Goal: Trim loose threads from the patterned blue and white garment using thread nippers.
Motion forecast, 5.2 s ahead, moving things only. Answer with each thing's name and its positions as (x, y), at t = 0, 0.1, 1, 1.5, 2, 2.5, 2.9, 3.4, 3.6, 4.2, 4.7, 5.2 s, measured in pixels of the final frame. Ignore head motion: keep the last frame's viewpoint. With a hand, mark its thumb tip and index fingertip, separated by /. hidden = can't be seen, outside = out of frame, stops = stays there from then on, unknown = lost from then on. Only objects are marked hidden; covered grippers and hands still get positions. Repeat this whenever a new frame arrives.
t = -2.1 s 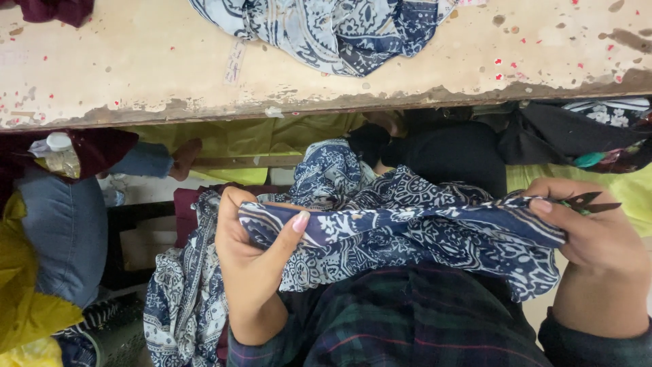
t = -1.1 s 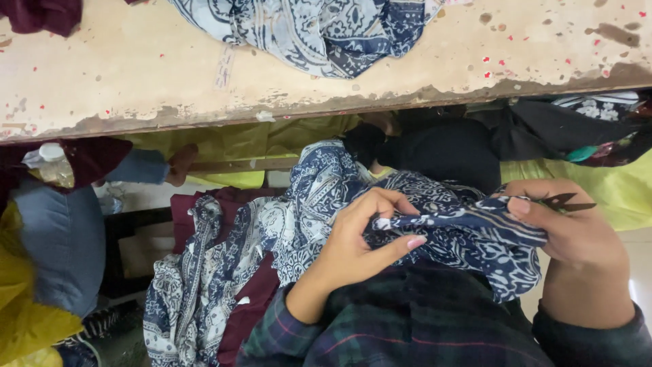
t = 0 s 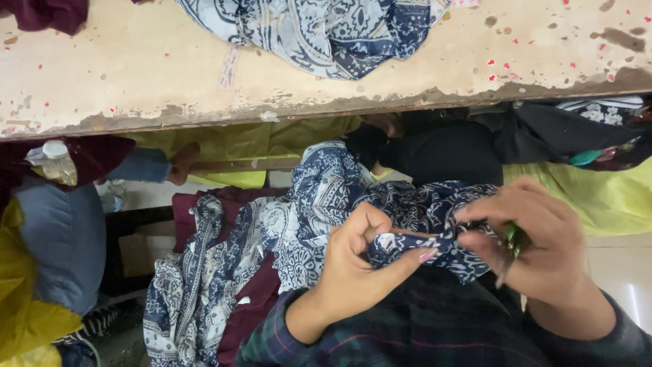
green-handled thread nippers: (511, 248) (485, 230) (473, 233) (515, 259) (473, 246) (473, 242) (478, 244) (462, 219) (458, 189) (625, 152) (615, 156) (439, 194)
blue and white patterned garment: (382, 214) (382, 214) (384, 211) (387, 213) (388, 212) (390, 211) (390, 211) (386, 208) (350, 205) (347, 183) (406, 202) (376, 212)
left hand: (428, 255)/(382, 243) (423, 249)/(378, 244) (426, 251)/(383, 246) (426, 252)/(383, 243) (425, 254)/(379, 241) (425, 259)/(383, 244) (423, 259)/(380, 245) (407, 243)/(372, 231) (206, 203)/(169, 256) unknown
right hand: (460, 246)/(461, 219) (458, 262)/(470, 203) (469, 239)/(466, 228) (471, 236)/(471, 234) (462, 264)/(468, 228) (453, 253)/(452, 240) (460, 249)/(454, 243) (430, 229)/(442, 194) (427, 208)/(446, 169) (578, 139)/(624, 87) (571, 162)/(567, 128) (422, 194)/(407, 197)

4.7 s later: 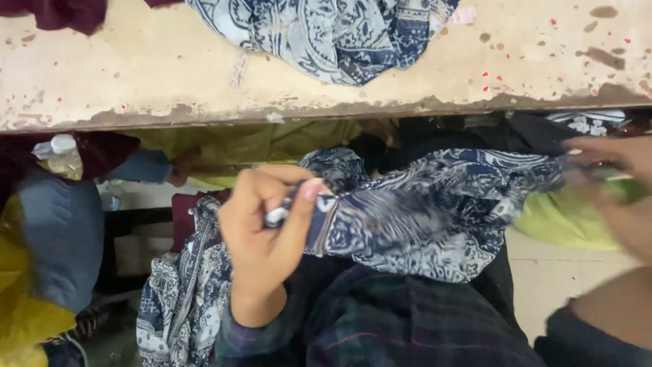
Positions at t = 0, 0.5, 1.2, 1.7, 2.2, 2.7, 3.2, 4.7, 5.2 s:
green-handled thread nippers: (609, 175) (444, 205) (531, 197) (469, 273) (473, 247) (478, 244) (466, 248) (493, 231) (468, 232)
blue and white patterned garment: (413, 212) (385, 219) (419, 224) (417, 214) (412, 217) (414, 217) stops
left hand: (306, 186)/(286, 214) (300, 203)/(285, 205) (385, 241)/(357, 247) (404, 248)/(377, 255) (410, 259)/(373, 252) (414, 262)/(376, 251) (422, 267)/(386, 251) (425, 255)/(367, 252) (421, 250)/(380, 239)
right hand: (568, 180)/(564, 147) (428, 204)/(414, 207) (499, 193)/(489, 198) (437, 242)/(439, 239) (460, 262)/(458, 237) (454, 253)/(448, 241) (455, 251)/(435, 257) (466, 235)/(454, 230) (458, 241)/(459, 210)

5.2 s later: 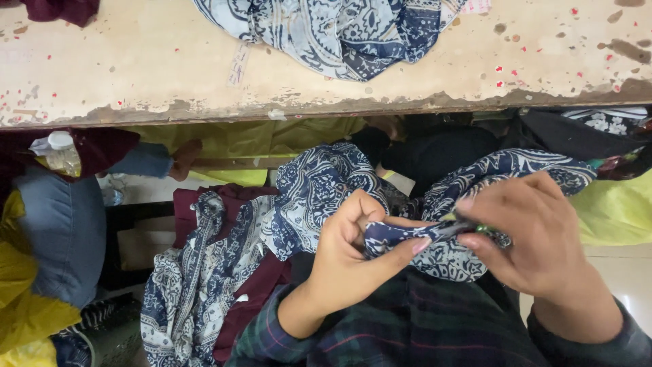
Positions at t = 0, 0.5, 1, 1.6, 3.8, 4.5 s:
green-handled thread nippers: (471, 225) (473, 238) (477, 232) (541, 216) (600, 211) (400, 226)
blue and white patterned garment: (418, 212) (418, 211) (418, 211) (409, 211) (379, 218) (360, 218)
left hand: (421, 244)/(378, 233) (424, 252)/(381, 242) (424, 253)/(378, 243) (341, 222)/(302, 212) (295, 205)/(308, 207) (280, 214)/(290, 224)
right hand: (459, 234)/(461, 202) (454, 238)/(444, 238) (459, 244)/(462, 212) (503, 219)/(496, 214) (523, 211)/(482, 178) (383, 225)/(388, 209)

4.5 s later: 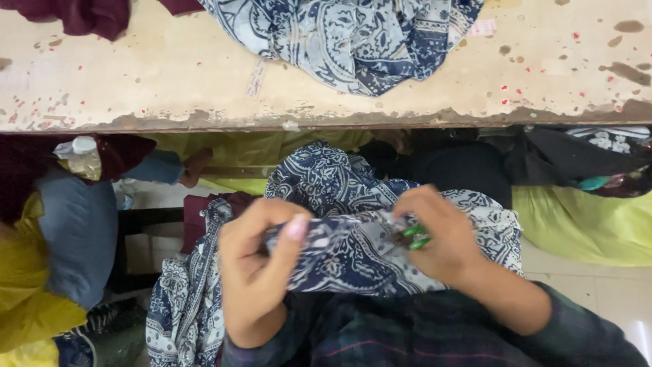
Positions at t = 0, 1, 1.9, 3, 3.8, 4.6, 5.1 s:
green-handled thread nippers: (410, 239) (593, 216) (537, 235) (450, 216) hidden (464, 62) outside
blue and white patterned garment: (372, 229) (402, 235) (428, 225) (392, 215) outside hidden hidden
blue and white patterned garment: (348, 41) (348, 41) (348, 41) (348, 41) (348, 41) (348, 41) outside
left hand: (298, 222)/(306, 233) (202, 222)/(203, 250) (342, 226)/(367, 235) (324, 206)/(319, 186) (375, 225)/(369, 202) (390, 222)/(391, 207) (399, 216)/(400, 200)
right hand: (392, 237)/(398, 222) (551, 211)/(547, 225) (499, 246)/(489, 248) (423, 234)/(416, 194) outside (437, 62)/(428, 63) outside

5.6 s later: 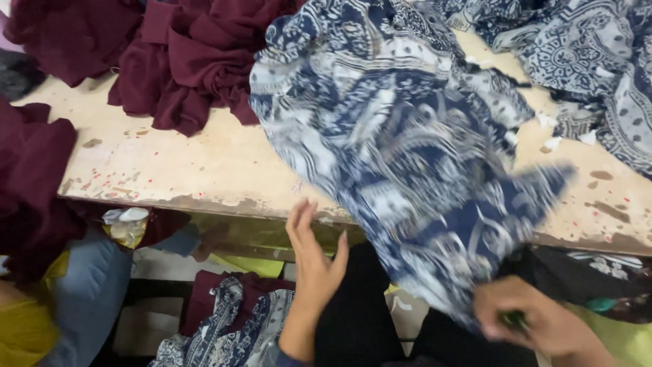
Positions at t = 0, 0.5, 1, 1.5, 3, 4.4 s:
green-handled thread nippers: (512, 320) (496, 256) (524, 324) hidden (455, 329) (542, 302)
blue and white patterned garment: (418, 173) (452, 188) (404, 247) (451, 285) (419, 335) (452, 315)
left hand: (345, 235)/(321, 206) (357, 168)/(367, 135) (286, 246)/(281, 219) (359, 274)/(393, 234) (319, 332)/(311, 334) (434, 319)/(436, 336)
right hand: (481, 327)/(495, 335) (473, 263)/(478, 212) (507, 327)/(480, 307) outside/(603, 348) (447, 343)/(430, 322) (517, 299)/(511, 303)

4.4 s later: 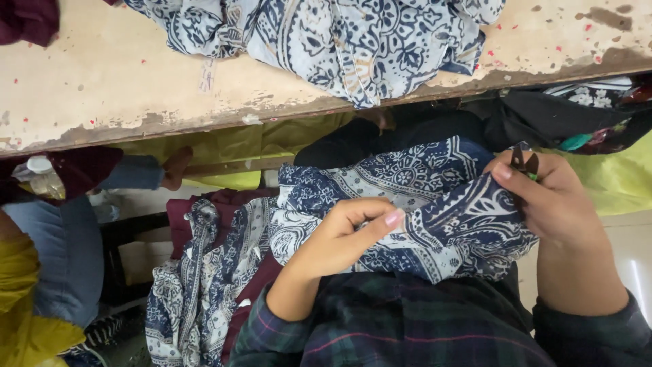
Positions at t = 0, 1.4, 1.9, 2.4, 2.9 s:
green-handled thread nippers: (524, 165) (480, 229) (459, 240) (438, 251) (498, 234)
blue and white patterned garment: (418, 209) (399, 204) stops
left hand: (398, 218)/(403, 234) (400, 238)/(403, 232) (385, 265)/(383, 288) (381, 265)/(379, 289) (390, 247)/(373, 238)
right hand: (496, 168)/(489, 173) (440, 228)/(441, 230) (447, 252)/(437, 227) (440, 259)/(432, 243) (480, 240)/(467, 233)

